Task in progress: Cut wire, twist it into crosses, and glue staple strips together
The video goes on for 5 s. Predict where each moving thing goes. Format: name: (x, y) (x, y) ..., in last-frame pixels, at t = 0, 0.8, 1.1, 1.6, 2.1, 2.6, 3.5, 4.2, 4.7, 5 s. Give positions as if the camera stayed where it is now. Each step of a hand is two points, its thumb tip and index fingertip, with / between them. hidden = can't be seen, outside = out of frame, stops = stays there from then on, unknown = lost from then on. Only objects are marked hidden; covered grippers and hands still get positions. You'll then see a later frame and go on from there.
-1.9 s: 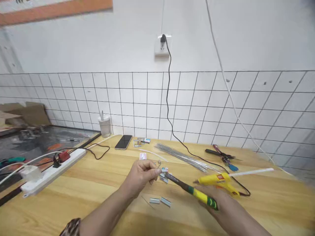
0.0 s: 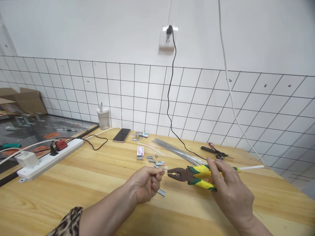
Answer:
yellow and green combination pliers: (194, 176) (190, 174) (190, 182) (192, 174) (190, 174) (189, 176) (188, 176) (190, 173) (188, 176) (189, 182)
small twisted wire cross: (164, 170) (163, 168) (162, 163) (158, 158) (160, 161) (160, 161) (157, 159) (161, 164) (159, 160) (158, 160)
left hand: (162, 170)/(161, 172) (163, 168)/(160, 169) (163, 163)/(157, 169) (160, 157)/(155, 165) (161, 159)/(157, 167) (161, 160)/(157, 167) (159, 157)/(154, 165) (162, 162)/(155, 169) (160, 159)/(155, 167) (161, 160)/(155, 166)
right hand: (218, 172)/(210, 159) (215, 175)/(199, 161) (198, 189)/(187, 182) (220, 187)/(199, 165) (219, 188)/(200, 165) (216, 187)/(196, 169) (219, 190)/(198, 162) (222, 182)/(204, 158) (208, 182)/(193, 171) (194, 194)/(186, 184)

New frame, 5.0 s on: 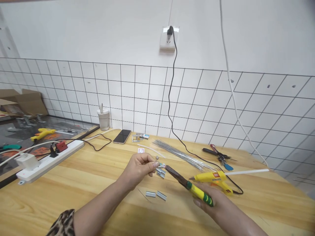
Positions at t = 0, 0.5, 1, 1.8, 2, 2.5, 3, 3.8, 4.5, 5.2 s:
yellow and green combination pliers: (190, 186) (190, 180) (190, 179) (189, 191) (189, 182) (194, 177) (193, 178) (191, 190) (192, 177) (188, 188)
right hand: (196, 198)/(187, 188) (224, 196)/(201, 169) (221, 191)/(201, 171) (193, 205)/(186, 197) (211, 194)/(193, 172) (225, 187)/(210, 161) (222, 185)/(207, 161) (197, 202)/(194, 206) (225, 193)/(203, 162) (194, 195)/(189, 194)

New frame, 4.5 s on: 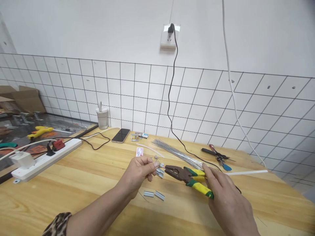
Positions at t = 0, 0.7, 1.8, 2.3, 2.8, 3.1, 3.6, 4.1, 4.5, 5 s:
yellow and green combination pliers: (191, 178) (186, 188) (188, 179) (187, 186) (186, 192) (188, 187) (186, 189) (184, 191) (183, 192) (187, 190)
small twisted wire cross: (159, 163) (159, 164) (158, 164) (158, 164) (156, 164) (157, 158) (156, 162) (156, 162) (154, 164) (156, 182)
left hand: (162, 162)/(156, 171) (160, 164)/(156, 171) (161, 163)/(156, 171) (159, 163)/(154, 170) (151, 152)/(161, 160) (151, 153)/(155, 157) (158, 163)/(158, 169) (154, 159)/(159, 162) (156, 162)/(155, 165) (158, 183)/(159, 185)
right hand: (224, 193)/(202, 162) (193, 196)/(188, 194) (217, 192)/(200, 170) (200, 193)/(188, 185) (189, 202)/(188, 206) (187, 196)/(190, 203) (187, 198)/(188, 205) (186, 200)/(188, 208) (187, 203)/(183, 196) (197, 202)/(185, 188)

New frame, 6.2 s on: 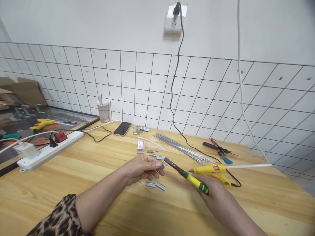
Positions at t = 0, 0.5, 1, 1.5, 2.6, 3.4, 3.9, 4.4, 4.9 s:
yellow and green combination pliers: (188, 176) (187, 176) (188, 172) (184, 175) (188, 174) (191, 173) (188, 182) (184, 192) (183, 192)
small twisted wire cross: (162, 167) (162, 165) (164, 163) (162, 160) (160, 157) (163, 164) (161, 164) (159, 168) (157, 168)
left hand: (163, 164)/(164, 170) (165, 164)/(162, 166) (165, 164)/(164, 155) (165, 160)/(163, 163) (163, 159)/(160, 160) (166, 165)/(161, 167) (163, 164)/(160, 170) (160, 169)/(156, 174) (153, 176)/(161, 160)
right hand: (199, 187)/(188, 177) (197, 186)/(187, 178) (194, 181)/(188, 177) (192, 183)/(184, 177) (198, 186)/(188, 171) (216, 182)/(199, 167) (190, 190)/(187, 193) (195, 216)/(196, 217) (192, 215)/(194, 217)

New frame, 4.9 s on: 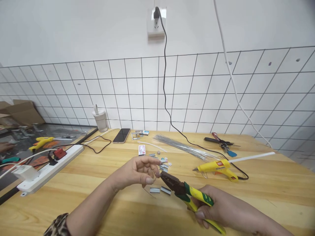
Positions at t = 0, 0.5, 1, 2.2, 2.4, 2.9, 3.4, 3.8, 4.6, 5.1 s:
yellow and green combination pliers: (189, 195) (187, 193) (190, 194) (197, 185) (194, 187) (192, 187) (190, 191) stops
small twisted wire cross: (159, 174) (159, 168) (161, 168) (158, 166) (159, 166) (161, 169) (160, 173) stops
left hand: (154, 184)/(161, 165) (160, 171)/(160, 169) (161, 170)/(159, 168) (161, 168)/(156, 167) (162, 168)/(157, 168) (163, 171)/(160, 171) (165, 173)/(160, 172) (158, 167)/(164, 169) (162, 173)/(167, 171) (159, 173)/(163, 171)
right hand: (200, 218)/(203, 220) (200, 214)/(203, 216) (200, 209)/(199, 210) (202, 200)/(200, 201) (202, 199)/(195, 195) (204, 199)/(191, 185) (200, 201)/(196, 204) (198, 200)/(194, 200) (199, 199)/(195, 201) (195, 199)/(196, 206)

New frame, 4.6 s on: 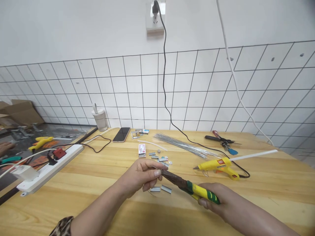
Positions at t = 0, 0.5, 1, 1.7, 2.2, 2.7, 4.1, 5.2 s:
yellow and green combination pliers: (192, 189) (191, 190) (189, 186) (189, 188) (188, 186) (187, 181) (189, 193) (209, 192)
small twisted wire cross: (161, 170) (159, 171) (159, 168) (159, 170) (158, 173) (158, 174) (159, 170) (168, 187)
left hand: (162, 173)/(168, 170) (159, 172)/(163, 170) (160, 168)/(160, 165) (158, 170)/(159, 168) (157, 176)/(156, 175) (159, 176)/(157, 181) (160, 167)/(159, 170) (170, 189)/(167, 191)
right hand: (199, 198)/(195, 199) (196, 198)/(197, 204) (194, 195)/(197, 203) (194, 197)/(194, 203) (197, 190)/(188, 189) (213, 190)/(192, 174) (198, 204)/(196, 206) (218, 192)/(222, 197)

